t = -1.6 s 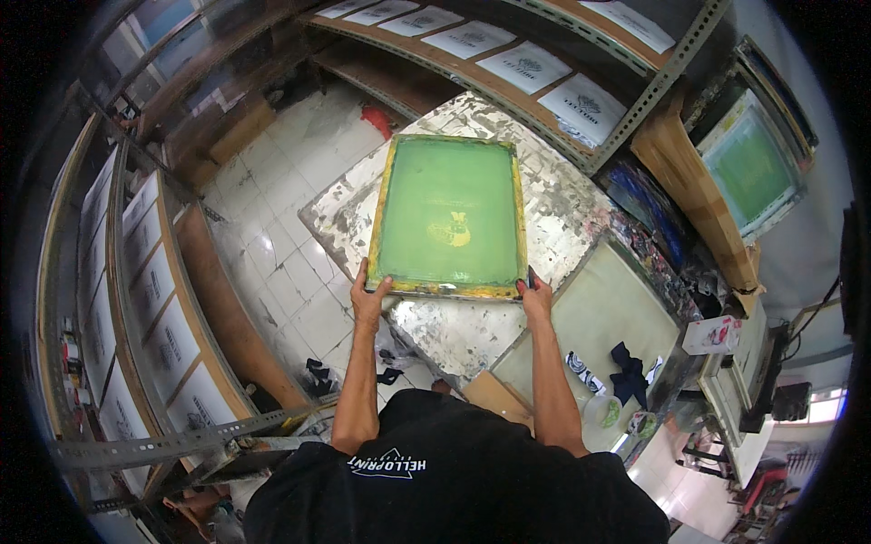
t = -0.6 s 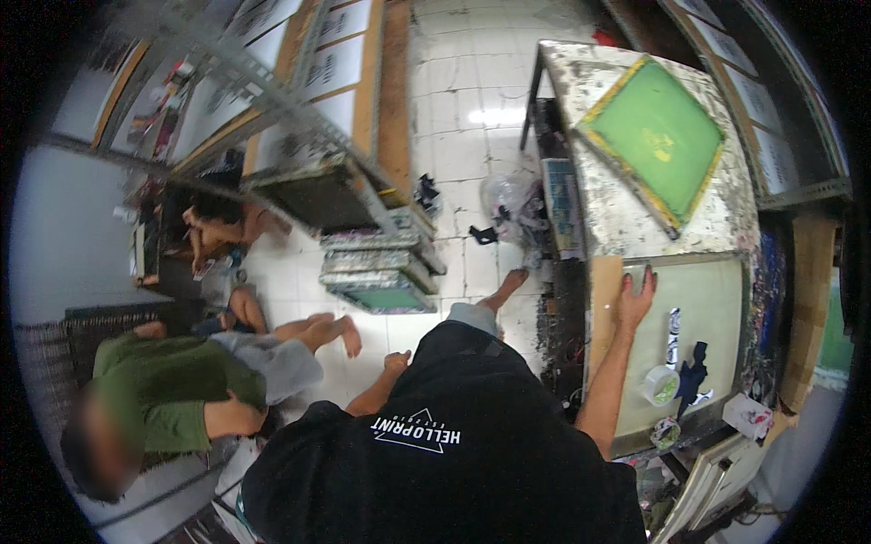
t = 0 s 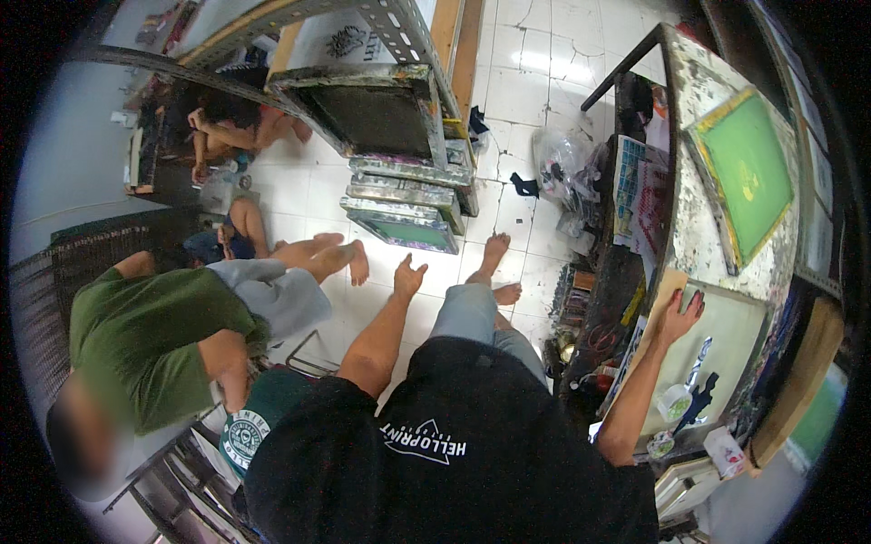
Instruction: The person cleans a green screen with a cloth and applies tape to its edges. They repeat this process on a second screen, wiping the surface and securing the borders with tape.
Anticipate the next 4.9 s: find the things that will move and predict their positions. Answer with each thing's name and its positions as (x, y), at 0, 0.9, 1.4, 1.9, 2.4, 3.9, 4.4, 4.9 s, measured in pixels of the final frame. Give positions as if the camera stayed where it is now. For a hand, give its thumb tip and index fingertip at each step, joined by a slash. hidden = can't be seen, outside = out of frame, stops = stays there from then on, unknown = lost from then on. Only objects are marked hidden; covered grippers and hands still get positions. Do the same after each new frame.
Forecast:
yellow-framed green screen: (743, 177) (743, 177) (743, 177) (743, 177) (761, 191) hidden hidden (768, 155)
dark-framed teal screen: (401, 230) (402, 252) (437, 278) (496, 241) (516, 125) (779, 159) (799, 279) (753, 307)
left hand: (428, 267)/(409, 256) (409, 275)/(414, 257) (414, 291)/(424, 271) (452, 282)/(438, 254) (364, 136)/(362, 87) unknown
right hand: (680, 290)/(698, 290) (686, 304)/(705, 304) (670, 293)/(692, 292) (703, 267)/(721, 277) (708, 242)/(718, 254) (706, 310)/(716, 323) (643, 388)/(645, 408) (694, 387)/(691, 378)

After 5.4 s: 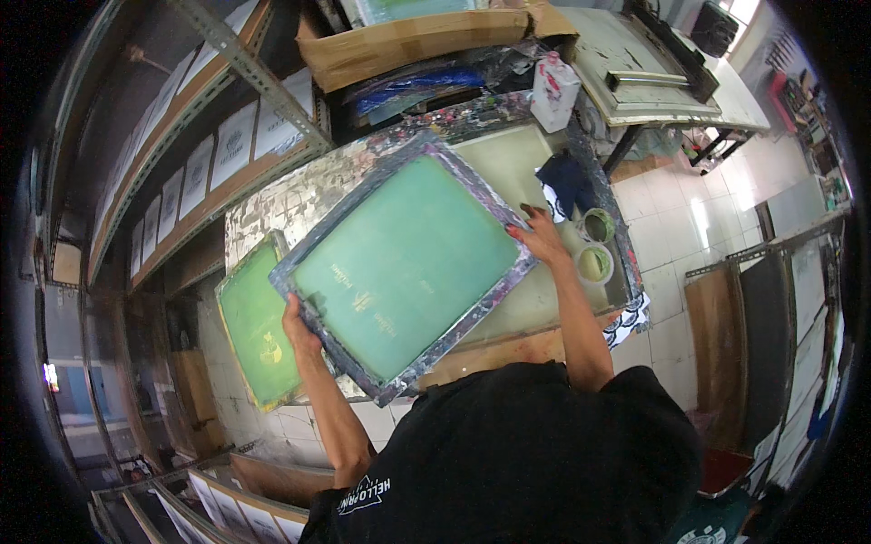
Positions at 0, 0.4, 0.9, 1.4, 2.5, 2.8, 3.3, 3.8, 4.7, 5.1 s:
dark-framed teal screen: (404, 265) (439, 278) (445, 280) (443, 277) (430, 280) stops
thick roll of clear tape: (593, 262) (593, 262) (593, 262) (590, 262) (423, 303) (426, 304) (422, 310) (428, 313) (433, 309) (439, 311)
left hand: (294, 293)/(303, 287) (352, 280)/(337, 271) (359, 275)/(337, 269) (387, 339)/(367, 326) (414, 311)/(409, 298) (413, 308)/(411, 297) (411, 312)/(405, 307) (422, 314)/(426, 302) (424, 308)/(421, 293) (430, 312)/(431, 299)
right hand: (508, 233)/(522, 231) (537, 289)/(549, 280) (544, 293)/(562, 281) (582, 286)/(588, 271) (436, 328)/(426, 301) (436, 320)/(425, 304) (432, 326)/(421, 311) (435, 328)/(427, 315) (445, 322)/(435, 309) (446, 319)/(437, 307)

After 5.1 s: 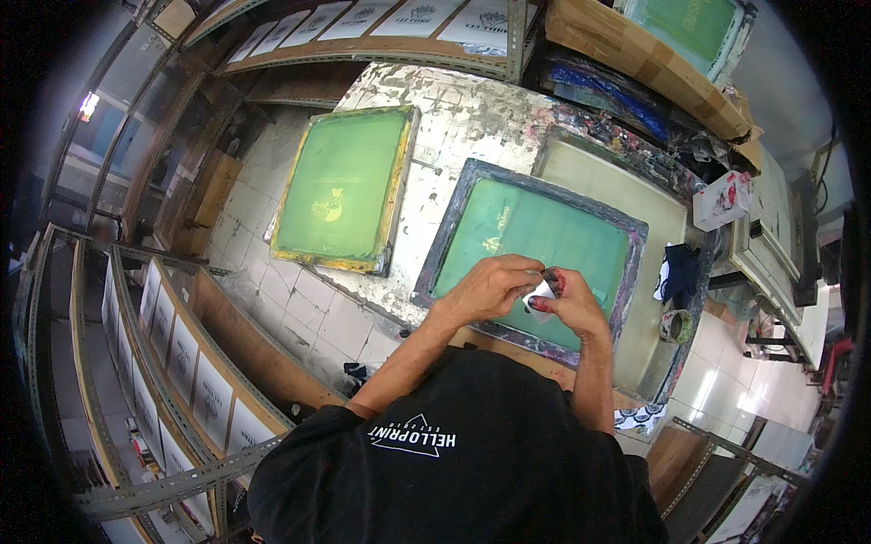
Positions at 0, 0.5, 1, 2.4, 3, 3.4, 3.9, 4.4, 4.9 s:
thick roll of clear tape: (539, 292) (541, 295) (525, 288) (521, 285) stops
left hand: (529, 288)/(541, 278) (526, 287)/(543, 275) (524, 304)/(518, 279) (519, 317)/(518, 277) stops
right hand: (532, 304)/(533, 287) (531, 304)/(533, 287) (544, 297)/(533, 280) (539, 305)/(535, 258) (542, 301)/(535, 258) (544, 302)/(536, 258) (545, 305)/(537, 256) stops

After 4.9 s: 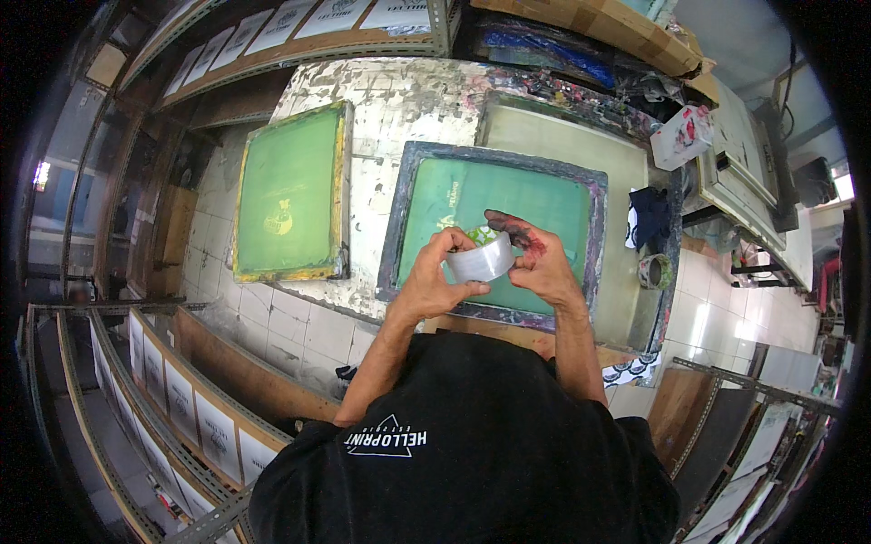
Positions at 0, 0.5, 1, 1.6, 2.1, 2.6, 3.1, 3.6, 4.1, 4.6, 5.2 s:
thick roll of clear tape: (480, 254) (484, 255) (487, 255) (485, 254) (475, 238) (464, 220) (464, 221) (458, 218) (465, 226) (477, 244) (497, 238)
left hand: (488, 291)/(473, 252) (491, 292)/(476, 253) (494, 292)/(478, 254) (492, 291)/(477, 254) (488, 277)/(469, 240) (486, 259)/(467, 227) (480, 257)/(457, 225) (480, 257)/(455, 222) (484, 264)/(461, 222) (478, 279)/(462, 239) (468, 249)/(463, 223)
right hand: (508, 277)/(494, 222) (505, 281)/(497, 220) (506, 275)/(496, 225) (504, 276)/(494, 221) (505, 262)/(522, 215) (501, 248)/(505, 234) (510, 239)/(518, 229) (495, 247)/(496, 227) (503, 249)/(507, 240) (533, 248)/(537, 224) (495, 264)/(507, 236)

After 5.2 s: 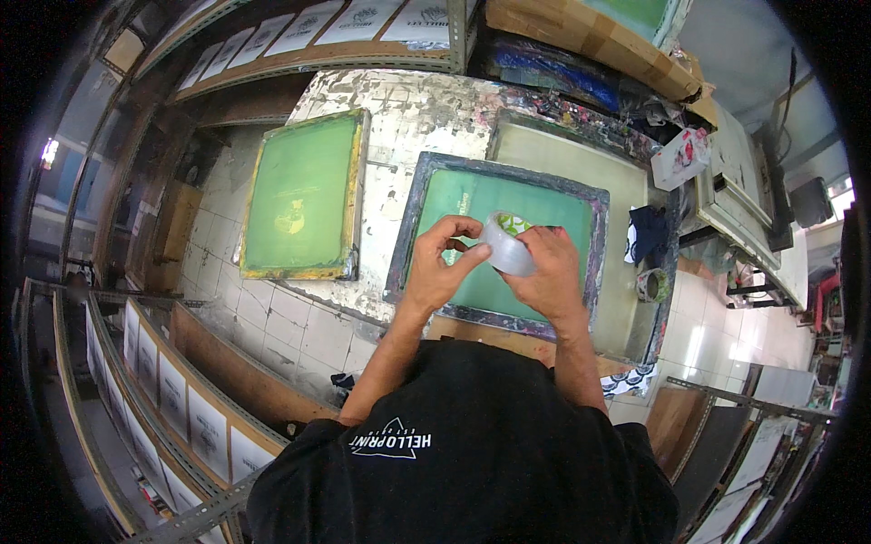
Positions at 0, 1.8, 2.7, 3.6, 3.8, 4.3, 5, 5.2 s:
thick roll of clear tape: (508, 243) (617, 287) (698, 369) (649, 285) (636, 315) (634, 323) stops
strip of clear tape: hidden (501, 271) (473, 421) (331, 485) (326, 479) (365, 442) (506, 186) (508, 187)
left hand: (481, 251)/(476, 227) (405, 248)/(398, 255) (154, 270)/(159, 260) (130, 345)/(125, 327) (133, 329)/(131, 310) (139, 267)/(144, 257) (423, 176)/(413, 167) (431, 177)/(411, 157)
right hand: (504, 268)/(518, 241) (602, 296)/(614, 275) (673, 433)/(688, 434) (635, 289)/(649, 291) (619, 314)/(636, 305) (618, 448)/(651, 423) (588, 207)/(599, 202) (584, 207)/(601, 196)

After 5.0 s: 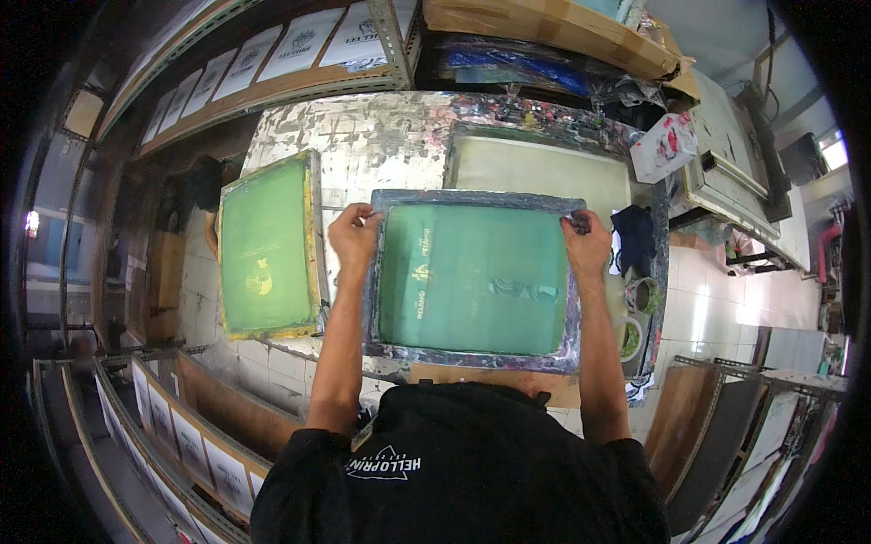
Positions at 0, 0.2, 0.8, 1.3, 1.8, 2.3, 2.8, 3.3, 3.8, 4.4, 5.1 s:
dark navy cloth: (633, 239) (633, 239) (633, 239) (633, 239) (643, 220) (520, 220) (414, 227) (467, 216) (476, 225) (521, 220) (409, 224)
left hand: (380, 217)/(368, 208) (390, 212)/(366, 196) (393, 211)/(372, 199) (392, 210)/(357, 199) (398, 224)/(371, 206) (396, 233)/(373, 213) (379, 216)/(376, 212) (380, 215)/(377, 214) (390, 213)/(383, 213) stops
right hand: (563, 221)/(576, 213) (560, 219)/(578, 203) (555, 220)/(579, 202) (555, 218)/(584, 198) (639, 230)/(649, 221) (528, 238)/(531, 222) (414, 230)/(413, 215) (484, 233)/(482, 218) (472, 225)/(474, 216) (532, 226)/(539, 211) (412, 230)/(411, 218)

